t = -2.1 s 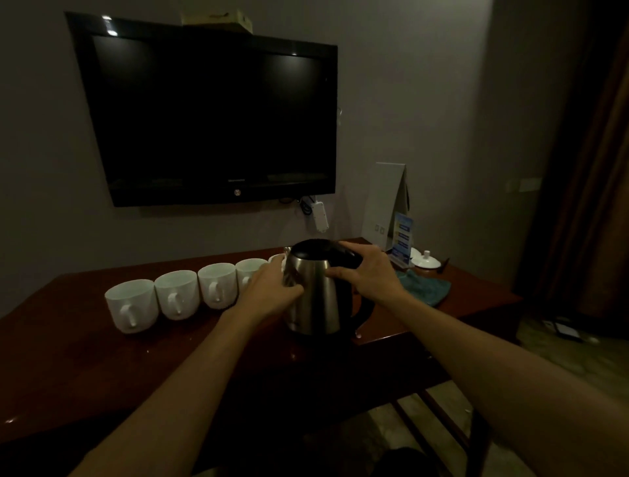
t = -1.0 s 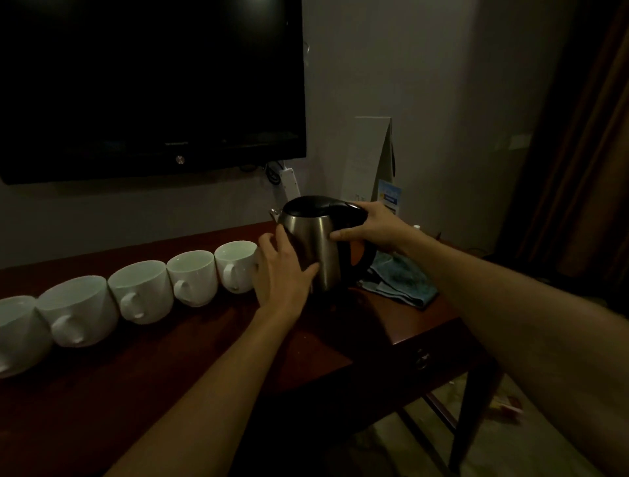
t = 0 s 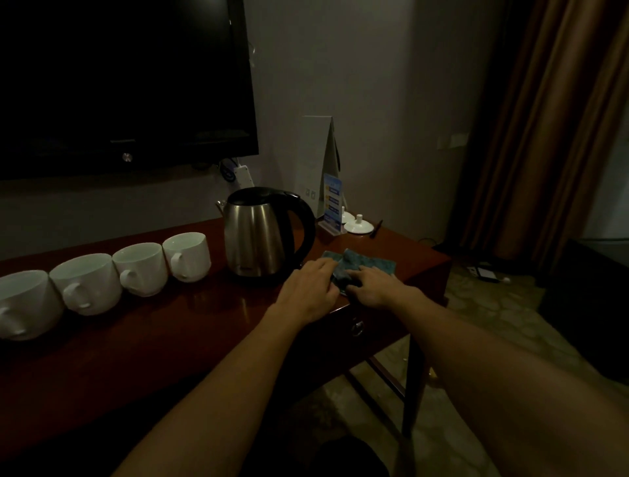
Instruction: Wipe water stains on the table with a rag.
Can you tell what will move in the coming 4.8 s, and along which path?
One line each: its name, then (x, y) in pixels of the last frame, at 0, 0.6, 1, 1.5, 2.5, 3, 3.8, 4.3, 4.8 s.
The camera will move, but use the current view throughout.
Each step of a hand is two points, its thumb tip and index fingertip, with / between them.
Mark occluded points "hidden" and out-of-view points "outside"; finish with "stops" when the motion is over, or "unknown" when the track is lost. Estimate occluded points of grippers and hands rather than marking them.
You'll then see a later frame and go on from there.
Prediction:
blue-green folded rag: (358, 269) (345, 276) (287, 302) (186, 334) outside outside outside outside outside
left hand: (335, 280)/(335, 258) (337, 284)/(333, 286) (287, 314)/(281, 322) (162, 360)/(149, 327) outside outside outside outside outside
right hand: (345, 287)/(341, 274) (348, 282)/(341, 273) (294, 311)/(290, 297) (193, 341)/(198, 315) (38, 421)/(47, 381) outside outside outside outside

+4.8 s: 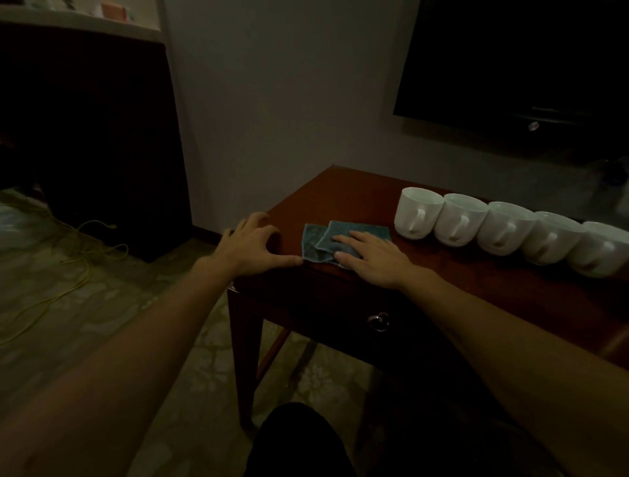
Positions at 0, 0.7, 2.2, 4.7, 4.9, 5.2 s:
blue-green folded rag: (343, 243) (332, 227) (345, 186) hidden (422, 198) (491, 217)
left hand: (300, 261)/(279, 231) (333, 229)/(330, 221) (344, 192)/(337, 189) (405, 165)/(394, 167) (422, 171)/(412, 171) (473, 195)/(466, 190)
right hand: (335, 252)/(333, 233) (334, 236)/(332, 220) (355, 194)/(342, 179) unknown

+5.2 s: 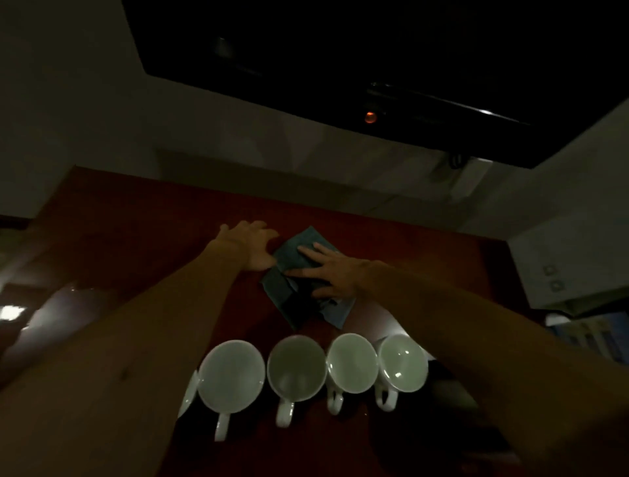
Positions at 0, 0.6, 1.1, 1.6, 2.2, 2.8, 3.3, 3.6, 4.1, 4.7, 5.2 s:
blue-green folded rag: (308, 279) (417, 291) (466, 320) (473, 324) (371, 288) (241, 260) (133, 261) (74, 277) outside (51, 460) outside
left hand: (281, 261)/(281, 231) (326, 276)/(320, 234) (379, 285)/(380, 250) (379, 274)/(381, 250) (350, 255)/(353, 236) (190, 239)/(194, 218) (55, 242)/(61, 219) (18, 252)/(29, 235) outside (33, 411)/(47, 363) outside/(101, 419)
right hand: (318, 293)/(294, 268) (423, 306)/(403, 275) (473, 342)/(454, 306) (473, 353)/(454, 315) (373, 301)/(348, 272) (235, 277)/(214, 248) (128, 279)/(104, 247) (68, 298)/(37, 267) outside outside/(33, 449) outside

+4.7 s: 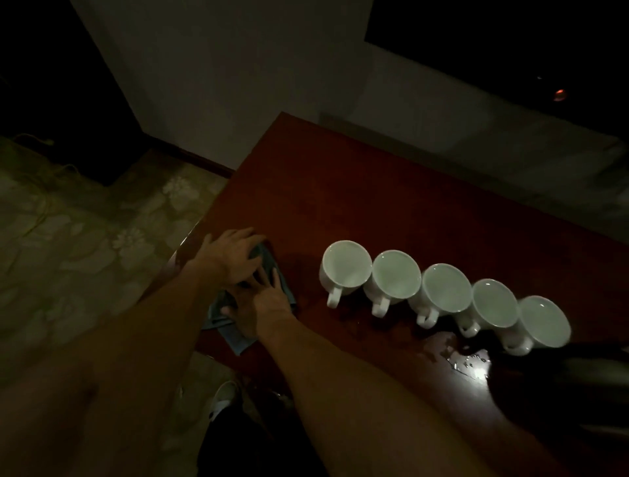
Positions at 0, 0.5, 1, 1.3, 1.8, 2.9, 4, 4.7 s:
stainless steel electric kettle: (575, 391) (575, 391) (575, 391) (575, 391) (575, 391) (575, 391) (575, 391) outside
blue-green folded rag: (250, 298) (303, 351) (392, 388) (461, 420) outside outside outside outside
left hand: (260, 256)/(265, 232) (302, 313)/(296, 276) (382, 379)/(368, 332) (449, 414)/(439, 363) outside/(559, 425) outside outside (627, 457)/(619, 376)
right hand: (227, 319)/(230, 293) (275, 366)/(276, 325) (365, 411)/(365, 367) (444, 442)/(446, 396) outside/(554, 451) outside outside outside

